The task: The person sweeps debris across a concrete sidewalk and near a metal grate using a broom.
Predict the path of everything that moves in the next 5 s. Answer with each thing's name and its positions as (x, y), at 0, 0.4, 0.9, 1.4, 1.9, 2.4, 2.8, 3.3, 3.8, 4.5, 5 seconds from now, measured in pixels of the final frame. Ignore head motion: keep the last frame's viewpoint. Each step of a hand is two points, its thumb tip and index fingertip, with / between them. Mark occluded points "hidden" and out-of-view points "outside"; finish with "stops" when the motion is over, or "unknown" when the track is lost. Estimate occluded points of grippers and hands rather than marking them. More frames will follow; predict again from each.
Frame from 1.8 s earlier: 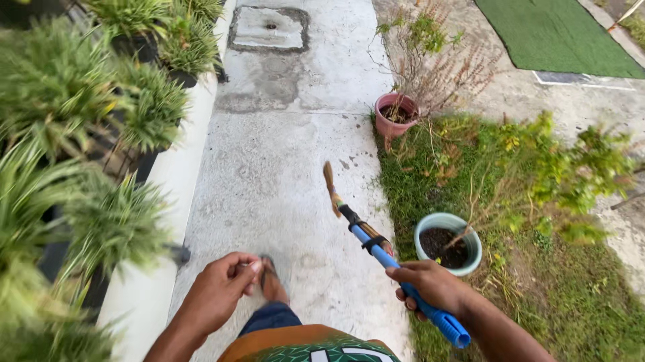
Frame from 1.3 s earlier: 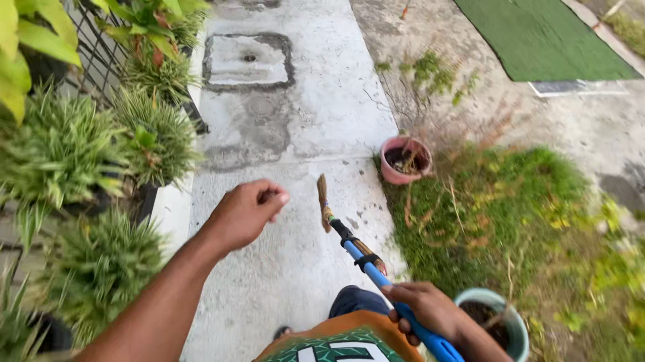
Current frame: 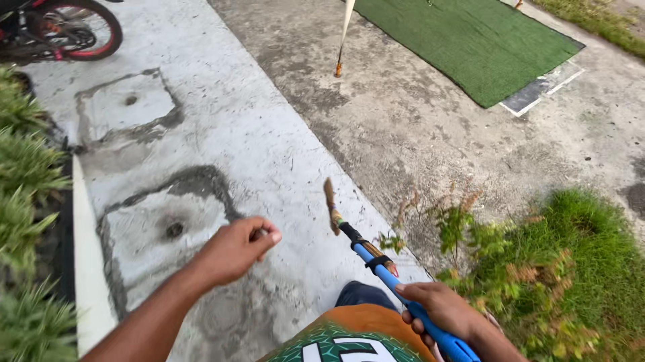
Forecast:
straw broom with blue handle: (365, 251) (403, 136) (450, 63) (473, 83) (556, 70) (617, 63) outside outside outside outside outside
small dark piece of debris: hidden hidden hidden (595, 157) (595, 157) (595, 157) (595, 157) (595, 157) (595, 157) (595, 157) outside
left hand: (276, 237)/(271, 242) (335, 76)/(332, 85) (389, 14)/(384, 25) outside outside outside outside outside outside outside outside
right hand: (401, 288)/(399, 300) (418, 148)/(416, 165) (442, 93)/(453, 99) (458, 98)/(456, 103) (543, 79)/(538, 81) (608, 71)/(603, 72) outside outside outside outside outside

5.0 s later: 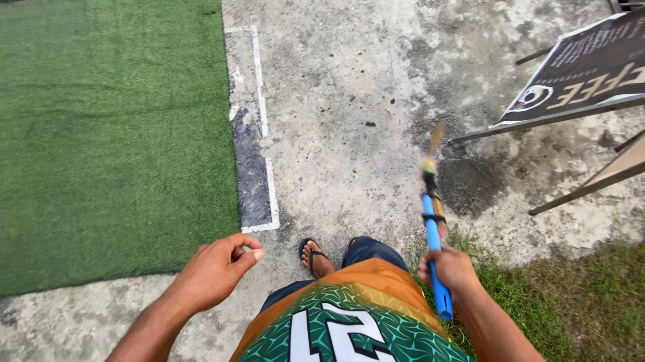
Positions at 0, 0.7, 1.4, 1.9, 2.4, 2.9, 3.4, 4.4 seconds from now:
straw broom with blue handle: (431, 203) (413, 163) (477, 75) (490, 121) (354, 132) (410, 49) (258, 78) (450, 14)
small dark piece of debris: (370, 124) (389, 92) stops
left hand: (260, 251)/(255, 250) (332, 189)/(319, 191) (357, 176)/(344, 183) (365, 156)/(349, 163) (343, 143)/(330, 150) (252, 107)/(249, 116) (247, 53)/(241, 64) outside
right hand: (429, 253)/(425, 252) (447, 216)/(437, 213) (499, 94)/(503, 100) (532, 131)/(535, 141) (404, 153)/(397, 156) (428, 61)/(429, 71) (293, 87)/(297, 92) (470, 29)/(472, 41)

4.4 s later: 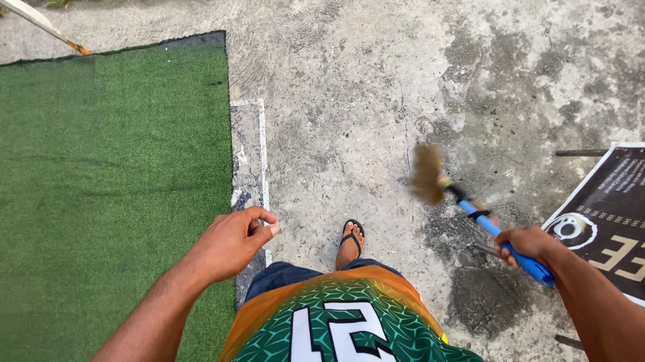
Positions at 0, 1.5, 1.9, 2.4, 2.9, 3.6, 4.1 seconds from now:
straw broom with blue handle: (469, 206) (390, 108) (237, 88) (404, 32) (299, 2) outside outside
left hand: (277, 229)/(271, 224) (158, 118)/(161, 123) (173, 85)/(175, 91) outside/(198, 6) outside outside outside
right hand: (492, 240)/(493, 249) (399, 130)/(398, 137) (266, 120)/(267, 122) (418, 51)/(414, 59) (327, 24)/(322, 29) outside outside

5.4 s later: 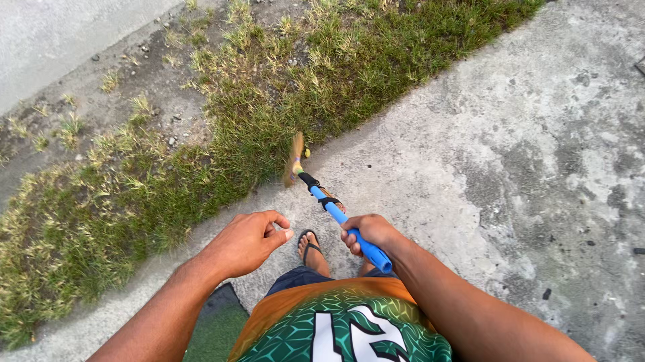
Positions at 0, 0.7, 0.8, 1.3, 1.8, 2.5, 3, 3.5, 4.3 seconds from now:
straw broom with blue handle: (319, 192) (291, 189) (297, 189) (295, 186) (282, 192) (364, 188) (393, 202) (497, 219) (578, 171)
small yellow-green leaf: (307, 153) (307, 153) (307, 153) (307, 153) (318, 146) (446, 137) (489, 133) (489, 133) (530, 125)
left hand: (290, 235)/(285, 227) (238, 206)/(239, 200) (228, 205)/(229, 200) (229, 209)/(231, 204) (231, 206)/(233, 199) (230, 213)/(232, 205) (248, 196)/(251, 189) (294, 192)/(291, 185) (436, 152)/(418, 146)
right hand: (343, 224)/(344, 231) (294, 217)/(295, 221) (291, 224)/(289, 229) (283, 220)/(283, 222) (280, 221)/(284, 219) (375, 235)/(370, 240) (391, 244)/(387, 250) (501, 257)/(499, 265) (561, 215)/(556, 222)

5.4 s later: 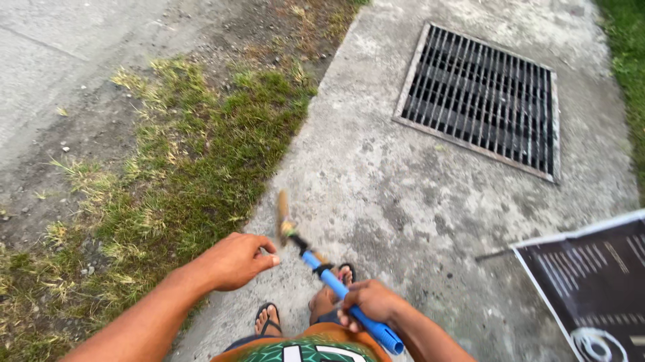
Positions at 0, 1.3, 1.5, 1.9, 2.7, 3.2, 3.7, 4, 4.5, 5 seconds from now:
straw broom with blue handle: (311, 258) (455, 171) (456, 202) outside outside (504, 312) outside (463, 281) (452, 303) (462, 173)
small yellow-green leaf: hidden (454, 120) (441, 149) stops
small dark piece of debris: (452, 348) (452, 348) (452, 348) (452, 348) (476, 202) (426, 209) stops
left hand: (275, 260)/(269, 253) (377, 116)/(366, 124) (381, 96)/(370, 102) (411, 116)/(398, 120) (454, 175)/(435, 173) (455, 173)/(435, 170) (459, 182)/(440, 181) (469, 180)/(450, 179) (440, 139)/(425, 144) (414, 80)/(401, 87)
right hand: (346, 303)/(338, 303) (460, 205)/(461, 210) (437, 252)/(447, 249) outside outside (484, 330)/(481, 330) outside (439, 297)/(437, 297) (431, 301)/(428, 302) (430, 194)/(436, 191)

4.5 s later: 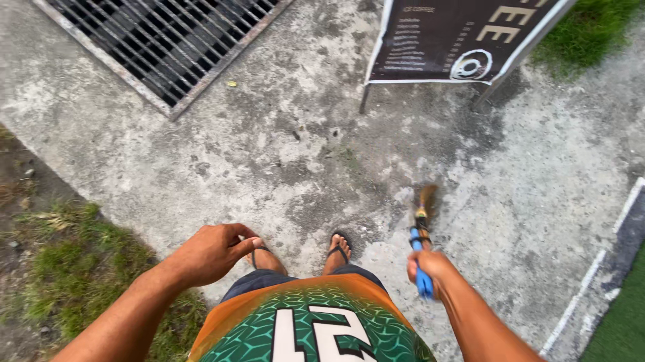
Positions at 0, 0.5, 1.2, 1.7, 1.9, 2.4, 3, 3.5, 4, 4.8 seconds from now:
straw broom with blue handle: (419, 236) (299, 174) (220, 124) (416, 262) (390, 252) (441, 230) (372, 184) (235, 111) (219, 149) (169, 89)
small yellow-green leaf: (231, 83) (231, 83) (231, 83) (231, 83) (231, 83) (231, 83) (231, 83) (231, 83) (52, 25) (26, 13)
left hand: (259, 240)/(254, 241) (142, 228)/(145, 230) (87, 224)/(97, 226) (118, 219)/(122, 223) (154, 201)/(150, 206) (232, 168)/(224, 173) (209, 166)/(206, 172) (92, 132)/(101, 142) (19, 116)/(35, 127) outside
right hand: (411, 257)/(411, 261) (313, 233)/(311, 221) (244, 169)/(241, 165) (405, 276)/(405, 277) (395, 313)/(398, 306) (428, 261)/(426, 262) (365, 246)/(375, 230) (242, 156)/(243, 155) (214, 168)/(210, 172) (165, 115)/(165, 115)

